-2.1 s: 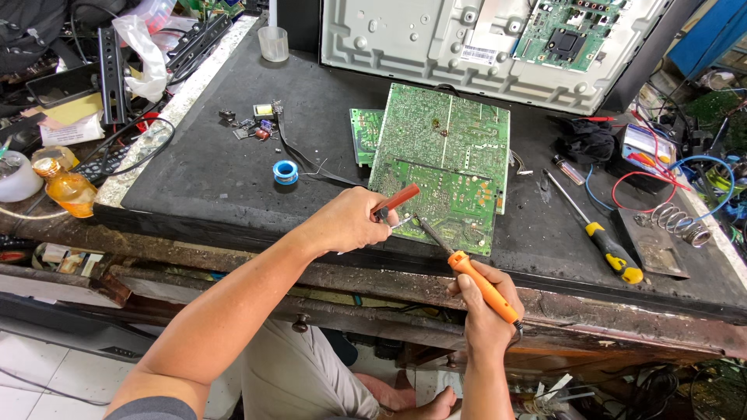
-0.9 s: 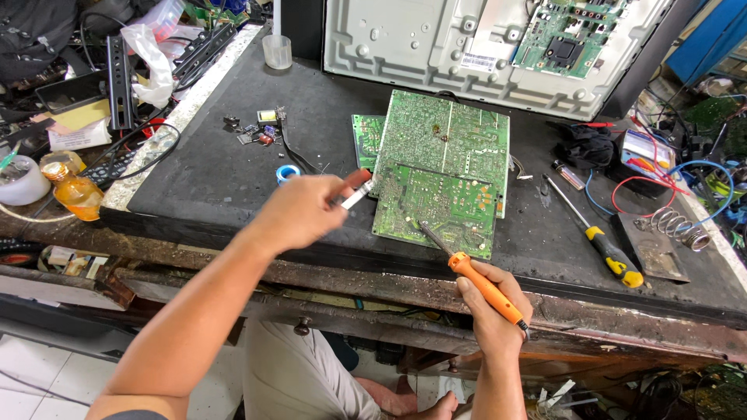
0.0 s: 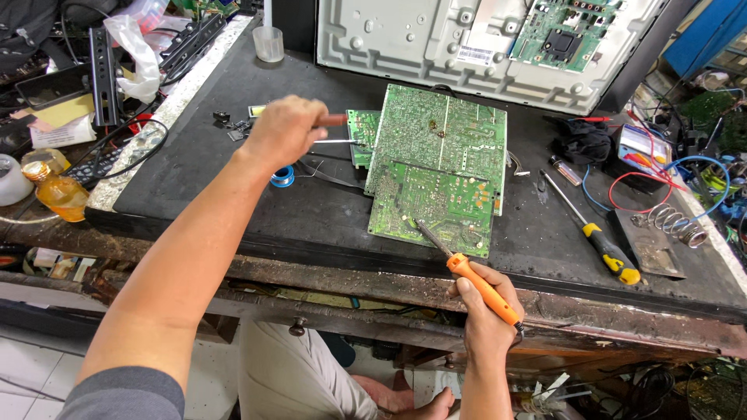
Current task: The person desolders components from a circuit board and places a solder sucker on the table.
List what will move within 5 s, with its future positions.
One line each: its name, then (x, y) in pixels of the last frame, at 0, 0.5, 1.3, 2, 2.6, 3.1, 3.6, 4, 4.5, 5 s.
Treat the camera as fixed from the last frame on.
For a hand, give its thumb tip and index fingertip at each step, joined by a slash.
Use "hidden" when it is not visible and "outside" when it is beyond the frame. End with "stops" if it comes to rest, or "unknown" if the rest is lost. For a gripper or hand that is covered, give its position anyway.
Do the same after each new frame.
orange soldering iron: (467, 271) (467, 271) (465, 273) (465, 272) (509, 285) (482, 274) stops
red and black solder sucker: (301, 123) (324, 139) (413, 167) (409, 163) (459, 208) (371, 249) (358, 216) (352, 218) (351, 213) (388, 179)
left hand: (326, 136)/(322, 121) (341, 147)/(343, 131) (427, 182)/(432, 168) (423, 177)/(427, 162) (457, 224)/(473, 201) (378, 233)/(385, 276) (371, 218)/(374, 210) (363, 215)/(367, 207) (364, 215)/(367, 204) (406, 188)/(405, 171)
right hand: (463, 281)/(472, 267) (463, 280)/(472, 267) (459, 281)/(470, 268) (459, 282)/(470, 267) (506, 295)/(521, 284) (480, 283)/(491, 272) stops

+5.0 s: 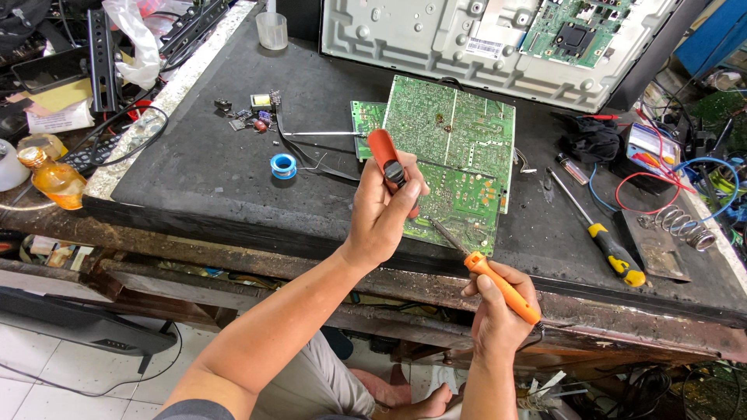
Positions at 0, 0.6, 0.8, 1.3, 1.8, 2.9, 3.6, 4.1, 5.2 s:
orange soldering iron: (483, 270) (474, 267) (473, 265) (475, 265) (489, 281) (478, 280) (470, 279) stops
red and black solder sucker: (396, 175) (398, 168) (401, 168) (414, 167) (377, 228) (359, 215) (362, 215) (361, 215) (369, 217)
left hand: (414, 184)/(414, 167) (417, 177)/(417, 159) (419, 178)/(420, 160) (429, 181)/(431, 178) (368, 209)/(390, 252) (372, 206)/(373, 209) (377, 211)/(377, 211) (377, 212)/(376, 211) (386, 218)/(381, 218)
right hand: (483, 279)/(493, 267) (473, 275)/(484, 264) (473, 275)/(482, 264) (474, 275)/(483, 263) (489, 291)/(500, 279) (475, 291)/(487, 279) (469, 291)/(479, 277) (468, 291)/(480, 277) (463, 292)/(477, 277)

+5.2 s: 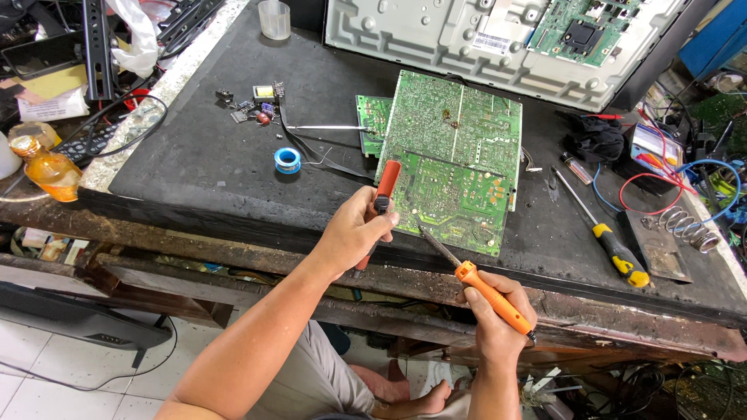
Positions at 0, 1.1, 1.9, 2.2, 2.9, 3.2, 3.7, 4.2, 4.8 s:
orange soldering iron: (474, 279) (466, 286) (452, 294) (464, 289) (480, 270) (482, 268) (485, 267) (479, 271) (479, 271)
red and black solder sucker: (377, 215) (380, 215) (379, 215) (380, 214) (381, 216) (379, 216) (374, 199) (384, 193) (401, 193)
left hand: (394, 216)/(388, 215) (396, 218)/(391, 218) (396, 218)/(391, 219) (396, 218)/(391, 219) (396, 219)/(391, 219) (395, 228)/(395, 217) (394, 208)/(398, 196) (405, 202)/(407, 196) (420, 202)/(421, 192)
right hand: (469, 291)/(484, 276) (461, 299)/(476, 284) (440, 306)/(457, 294) (456, 302)/(474, 287) (476, 285)/(488, 268) (481, 282)/(493, 262) (483, 279)/(495, 261) (473, 284)/(485, 270) (475, 284)/(485, 270)

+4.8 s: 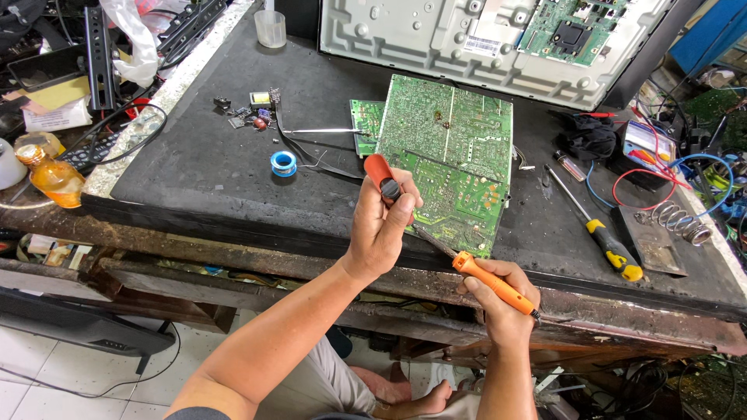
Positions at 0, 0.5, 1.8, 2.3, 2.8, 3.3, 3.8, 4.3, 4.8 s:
orange soldering iron: (473, 268) (530, 289) (528, 235) (467, 273) (452, 234) (432, 244) (433, 246) (448, 244) (472, 261)
red and black solder sucker: (391, 191) (358, 175) (326, 179) stops
small green circuit board: (442, 203) (442, 203) (445, 196) (440, 209) (433, 206) (419, 214) (416, 215) (427, 213) (421, 208)
left hand: (408, 199)/(410, 190) (377, 189)/(381, 172) (403, 213)/(401, 195) (410, 184)/(415, 182) (405, 168)/(421, 169) (383, 154)/(393, 168) (377, 158)/(388, 153) (408, 184)/(422, 179) (401, 178)/(410, 175)
right hand: (469, 281)/(478, 266) (525, 307)/(544, 285) (488, 244)/(521, 231) (433, 285)/(451, 276) (402, 274)/(442, 238) (387, 275)/(419, 251) (388, 280)/(419, 253) (397, 279)/(435, 248) (479, 282)/(484, 261)

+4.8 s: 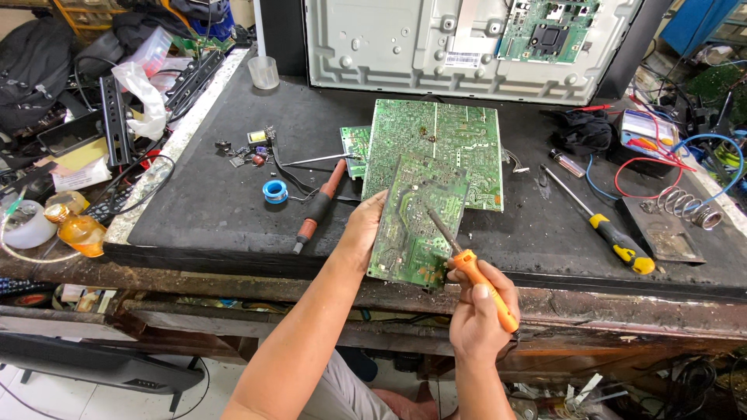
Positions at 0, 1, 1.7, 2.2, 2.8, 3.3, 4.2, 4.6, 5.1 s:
left hand: (393, 194)/(403, 190) (394, 198)/(405, 194) (386, 191)/(392, 187) (387, 190)/(395, 187) (385, 192)/(392, 188) (385, 191)/(392, 186) (386, 190)/(394, 187) (385, 191)/(393, 187) (385, 192)/(388, 187)
right hand: (479, 288)/(482, 267) (462, 287)/(473, 270) (460, 290)/(470, 274) (463, 284)/(473, 266) (456, 286)/(469, 270) (463, 281)/(474, 263) stops

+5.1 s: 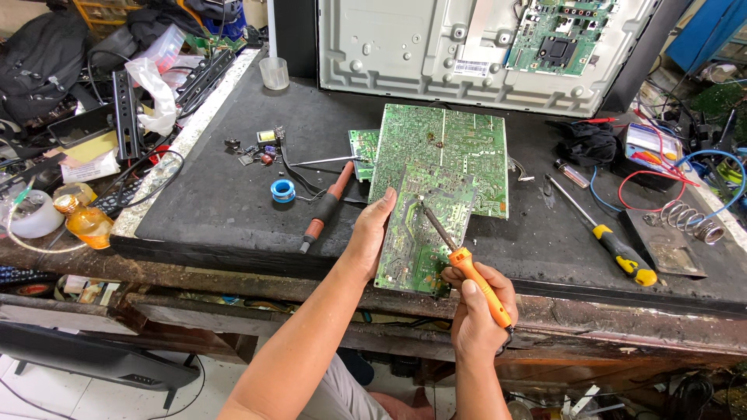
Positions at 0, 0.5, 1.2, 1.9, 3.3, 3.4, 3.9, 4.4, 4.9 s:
small green circuit board: (425, 229) (423, 228) (422, 226) (425, 229) (422, 227) (421, 228) (428, 225) (440, 224) (435, 223)
left hand: (393, 195)/(394, 191) (393, 195)/(396, 190) (393, 191)/(403, 190) (394, 190)/(394, 185) (388, 190)/(393, 184) (387, 191)/(394, 185) (396, 200)/(414, 192) (422, 206)/(428, 189) (415, 201)/(423, 190)
right hand: (468, 285)/(480, 267) (457, 282)/(470, 268) (454, 280)/(466, 265) (451, 284)/(466, 271) (449, 280)/(462, 266) (449, 280)/(462, 266) (462, 280)/(476, 267) (481, 281)/(490, 266) (484, 289)/(492, 272)

